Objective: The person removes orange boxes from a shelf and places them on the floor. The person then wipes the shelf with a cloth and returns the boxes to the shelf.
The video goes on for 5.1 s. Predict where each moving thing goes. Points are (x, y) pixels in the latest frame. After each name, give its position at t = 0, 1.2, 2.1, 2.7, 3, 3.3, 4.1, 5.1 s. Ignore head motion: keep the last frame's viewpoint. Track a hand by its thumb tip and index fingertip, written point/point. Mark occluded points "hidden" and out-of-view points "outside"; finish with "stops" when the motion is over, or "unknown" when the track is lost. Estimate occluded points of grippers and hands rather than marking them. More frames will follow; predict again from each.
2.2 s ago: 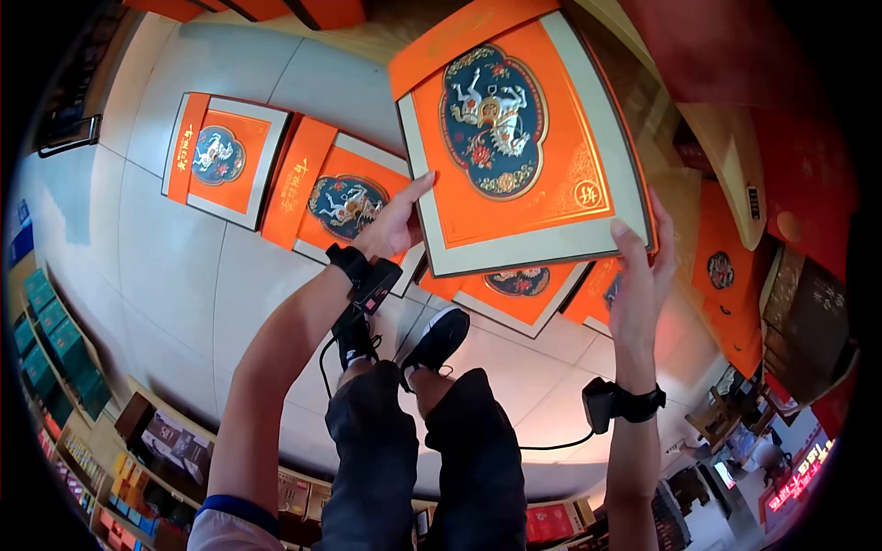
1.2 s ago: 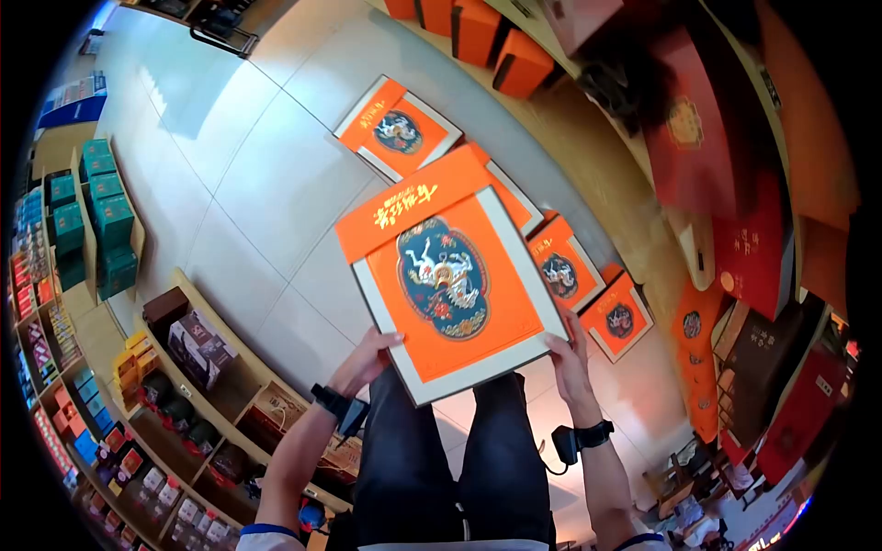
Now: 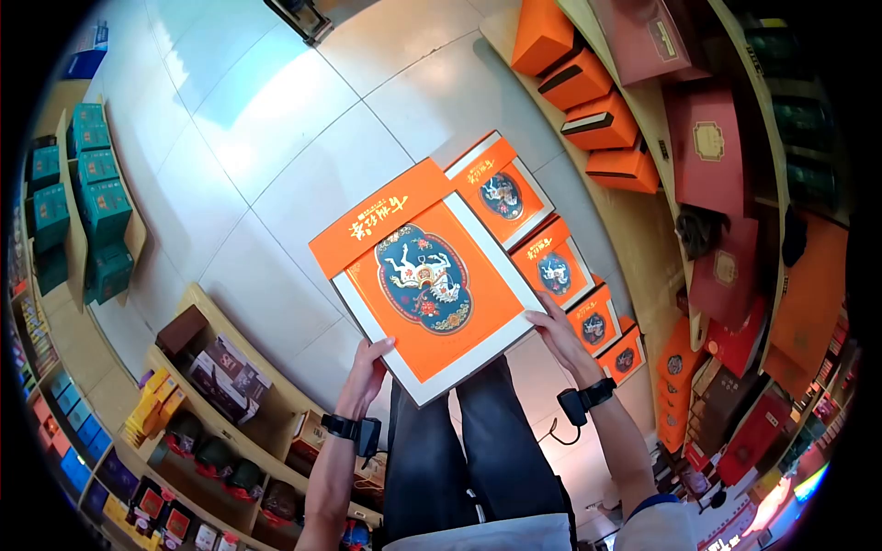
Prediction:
orange gift box with horse emblem: (425, 281) (404, 111) (413, 119) (417, 119) stops
left hand: (391, 335)/(398, 323) (388, 123)/(391, 127) (403, 138)/(407, 141) (404, 138)/(405, 141) (399, 143)/(399, 147) (361, 178)/(361, 184) (427, 274)/(426, 260) (574, 403)/(575, 378)
right hand: (527, 310)/(524, 290) (465, 108)/(470, 113) (467, 112)/(473, 108) (463, 107)/(477, 113) (466, 120)/(476, 115) (511, 149)/(517, 150) (564, 313)/(564, 309) (746, 323)/(758, 317)

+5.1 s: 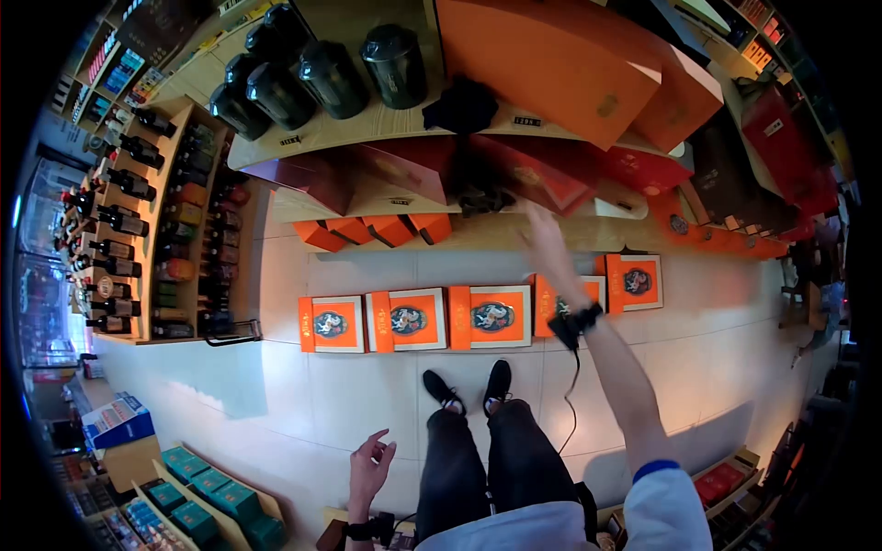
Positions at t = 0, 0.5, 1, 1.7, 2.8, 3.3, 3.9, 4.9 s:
dark blue cloth: (462, 106) (454, 108) (459, 140) (506, 351) (545, 335) (518, 290) (512, 291) (532, 279)
left hand: (393, 442)/(386, 429) (339, 459)/(334, 448) (311, 410)/(311, 397) (475, 379)/(480, 366) (449, 345)/(448, 346) (481, 354)/(487, 351) (477, 349)/(482, 346) (444, 353)/(444, 346)
right hand: (517, 226)/(522, 200) (463, 124)/(453, 91) (475, 100)/(486, 102) (520, 333)/(519, 323) (546, 323)/(553, 334) (515, 289)/(512, 278) (490, 290)/(498, 284) (528, 276)/(532, 266)

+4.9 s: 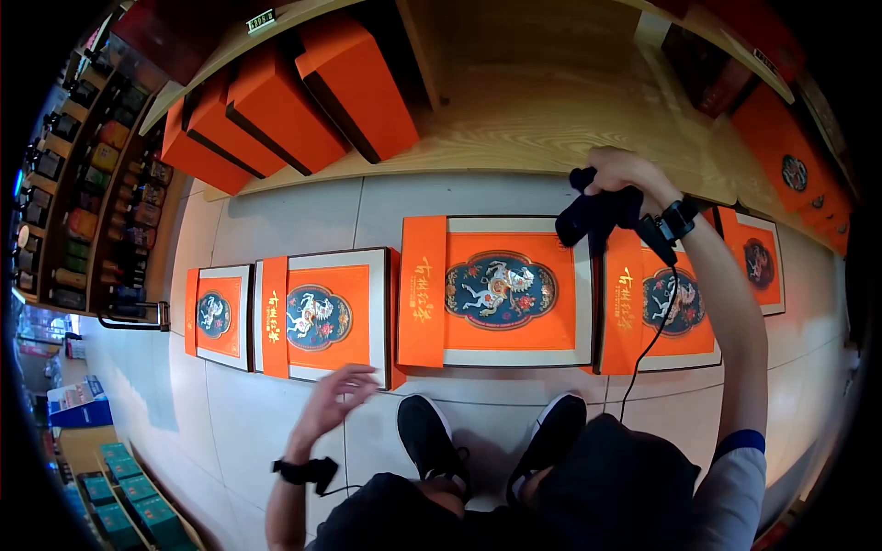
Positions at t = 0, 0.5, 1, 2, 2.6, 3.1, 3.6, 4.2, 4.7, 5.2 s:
dark blue cloth: (599, 209) (655, 157) (523, 145) (478, 159) (490, 159) (506, 159) (517, 161) (533, 164) (560, 168) (569, 173)
left hand: (371, 385)/(375, 369) (189, 286)/(195, 269) (416, 187)/(411, 185) (402, 172)/(418, 149) (403, 176)/(422, 159) (417, 171)/(426, 157) (415, 166)/(423, 155) (413, 166)/(420, 157) (417, 163)/(422, 162) (427, 173)/(430, 158)
right hand: (590, 195)/(596, 176) (651, 146)/(646, 126) (490, 123)/(507, 118) (440, 167)/(435, 156) (454, 167)/(444, 154) (477, 167)/(466, 155) (487, 166)/(480, 156) (507, 171)/(500, 155) (534, 173)/(532, 155) (546, 173)/(547, 157)

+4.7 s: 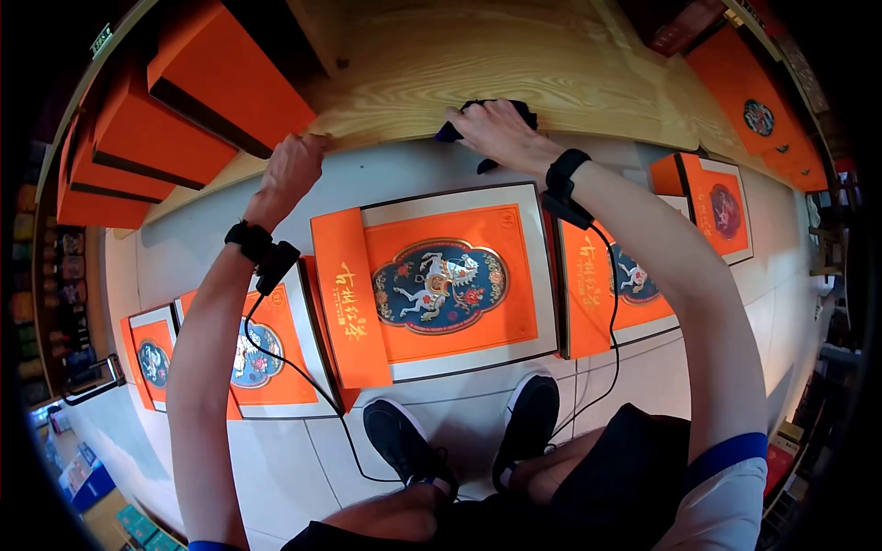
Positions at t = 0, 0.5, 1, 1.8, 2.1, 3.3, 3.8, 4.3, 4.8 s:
dark blue cloth: (496, 124) (509, 130) (496, 143) (496, 156) (503, 155) (655, 200) (622, 248) (596, 205) (567, 177)
left hand: (316, 146)/(323, 142) (330, 155)/(331, 136) (403, 154)/(423, 111) (402, 160)/(425, 116) (401, 161)/(425, 117) (356, 444)/(377, 351) (308, 364)/(329, 285) (461, 270)/(450, 230) (491, 162)/(479, 143)
right hand: (464, 134)/(459, 112) (479, 133)/(479, 112) (453, 138)/(467, 131) (480, 131)/(488, 131) (489, 131)/(497, 131) (669, 180)/(669, 159) (676, 208)/(650, 200) (634, 159)/(619, 152) (579, 165)/(575, 142)

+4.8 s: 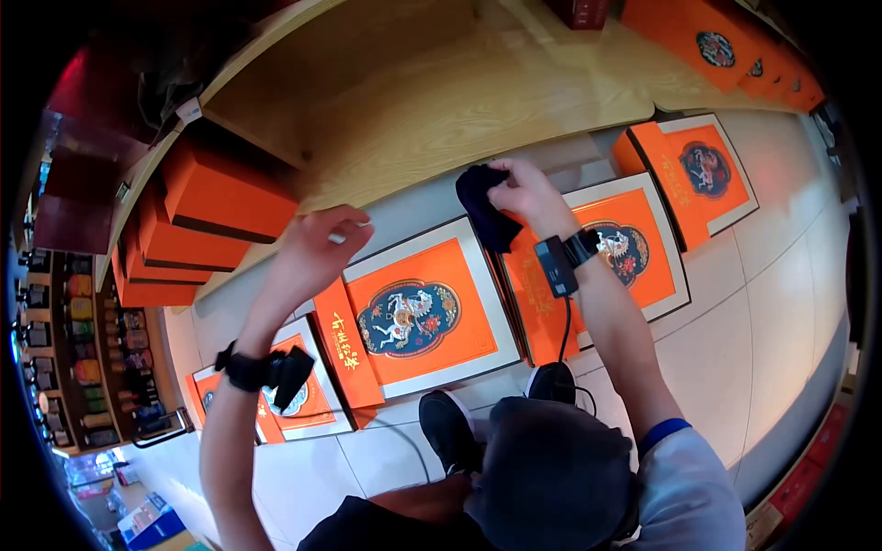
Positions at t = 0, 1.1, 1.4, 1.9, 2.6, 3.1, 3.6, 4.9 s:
dark blue cloth: (485, 202) (459, 178) (475, 170) (492, 168) (513, 161) (519, 160) (533, 154) (557, 148)
left hand: (363, 231)/(361, 217) (418, 182)/(442, 145) (420, 183)/(444, 145) (420, 179)/(441, 147) (418, 176)/(441, 148) (422, 174)/(441, 148) stops
right hand: (489, 189)/(489, 167) (471, 166)/(473, 158) (494, 159)/(497, 151) (511, 155)/(512, 146) (538, 148)/(540, 138) (547, 146)/(550, 137) (561, 143)/(562, 134) (588, 137)/(586, 129)

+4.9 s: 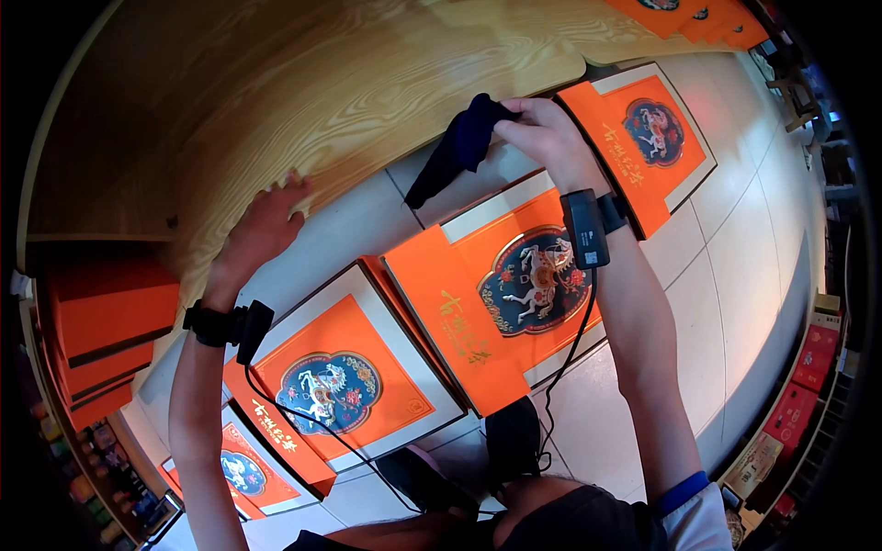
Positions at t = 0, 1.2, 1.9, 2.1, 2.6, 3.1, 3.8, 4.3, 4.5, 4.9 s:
dark blue cloth: (462, 142) (580, 156) (697, 205) (669, 215) (746, 294) (827, 277) (714, 176) (710, 193) stops
left hand: (295, 215)/(308, 182) (300, 194)/(306, 183) (307, 202)/(309, 188) (304, 196)/(302, 172) (298, 157)/(291, 141) (250, 183)/(252, 163) (398, 199)/(371, 194) (582, 118)/(552, 104) (579, 115)/(551, 100) (580, 110)/(563, 99)
right hand: (503, 120)/(499, 108) (636, 135)/(614, 124) (696, 166)/(704, 147) (675, 190)/(680, 170) (754, 267)/(762, 257) (827, 218)/(831, 209) (716, 156)/(710, 146) (718, 171)/(709, 161) stops

